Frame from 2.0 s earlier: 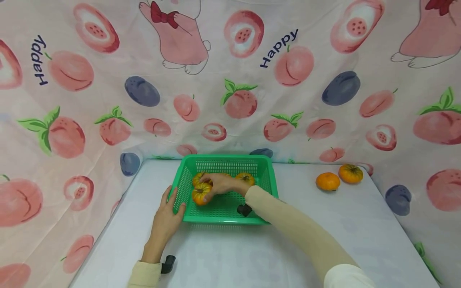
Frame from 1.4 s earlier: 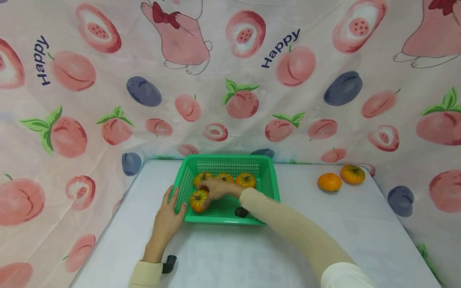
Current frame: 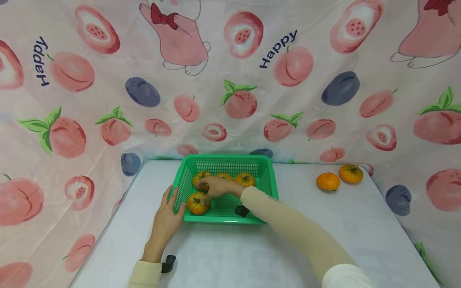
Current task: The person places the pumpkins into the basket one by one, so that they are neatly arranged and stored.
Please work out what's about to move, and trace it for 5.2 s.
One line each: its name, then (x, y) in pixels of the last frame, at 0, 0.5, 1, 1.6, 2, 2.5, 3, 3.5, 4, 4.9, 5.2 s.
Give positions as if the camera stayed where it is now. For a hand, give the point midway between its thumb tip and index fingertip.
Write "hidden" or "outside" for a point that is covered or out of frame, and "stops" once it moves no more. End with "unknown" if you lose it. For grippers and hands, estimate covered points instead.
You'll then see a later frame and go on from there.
right hand: (200, 194) (197, 187) (197, 186) (204, 187) (214, 190) (229, 188) (244, 183) (260, 178) (279, 173) (302, 172) (312, 172)

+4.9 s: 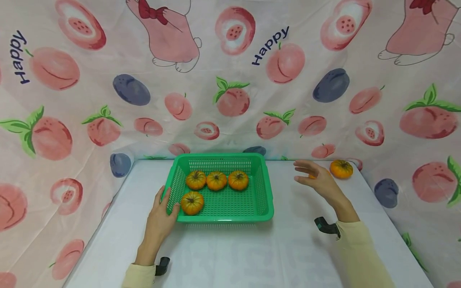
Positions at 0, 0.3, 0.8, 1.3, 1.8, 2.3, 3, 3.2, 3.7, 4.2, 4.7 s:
small orange pumpkin: (319, 178) (319, 178) (319, 178) (319, 178) (319, 178) (319, 178) (319, 178) (319, 178) (315, 178) (314, 175) (311, 173)
right hand: (295, 169) (304, 169) (315, 171) (326, 175) (333, 176) (332, 175) (327, 173) (325, 174) (322, 173) (320, 170) (318, 168)

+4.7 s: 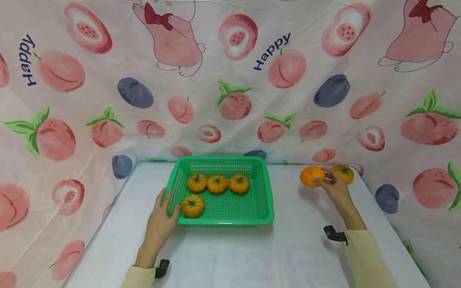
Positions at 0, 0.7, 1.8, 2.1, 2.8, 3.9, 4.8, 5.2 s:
small orange pumpkin: (312, 177) (305, 177) (284, 178) (278, 179) (262, 184) (245, 191) (237, 192) (232, 193)
right hand: (319, 172) (311, 171) (289, 173) (284, 174) (265, 180) (247, 186) (236, 188) (230, 191)

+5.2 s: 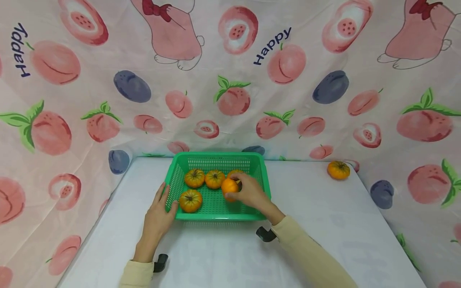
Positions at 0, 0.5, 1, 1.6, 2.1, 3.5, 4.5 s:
small orange pumpkin: (230, 189) (226, 192) (224, 195) (221, 197) (217, 200) stops
right hand: (228, 186) (223, 189) (221, 192) (219, 195) (218, 196) (219, 194) (218, 182)

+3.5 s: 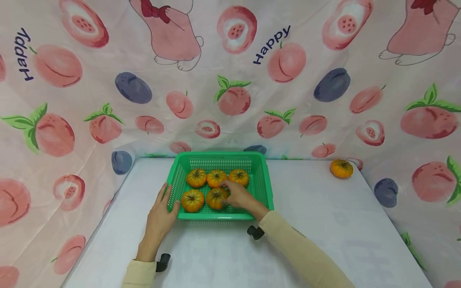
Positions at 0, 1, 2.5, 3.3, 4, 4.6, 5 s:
right hand: (220, 193) (219, 181) (269, 162) (299, 163) (326, 163) (339, 156) (343, 154)

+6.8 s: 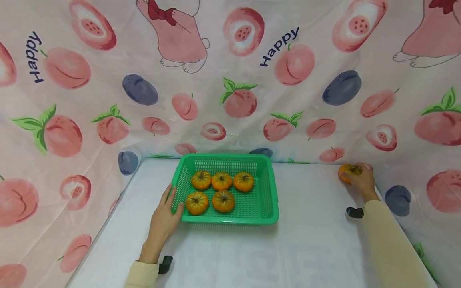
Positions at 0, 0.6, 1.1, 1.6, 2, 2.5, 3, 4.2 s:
small orange pumpkin: (349, 174) (351, 170) (353, 166) (350, 168) (339, 170) (327, 171) (319, 171) (285, 174)
right hand: (351, 168) (353, 166) (355, 161) (349, 163) (339, 166) (327, 168) (317, 168) (282, 173)

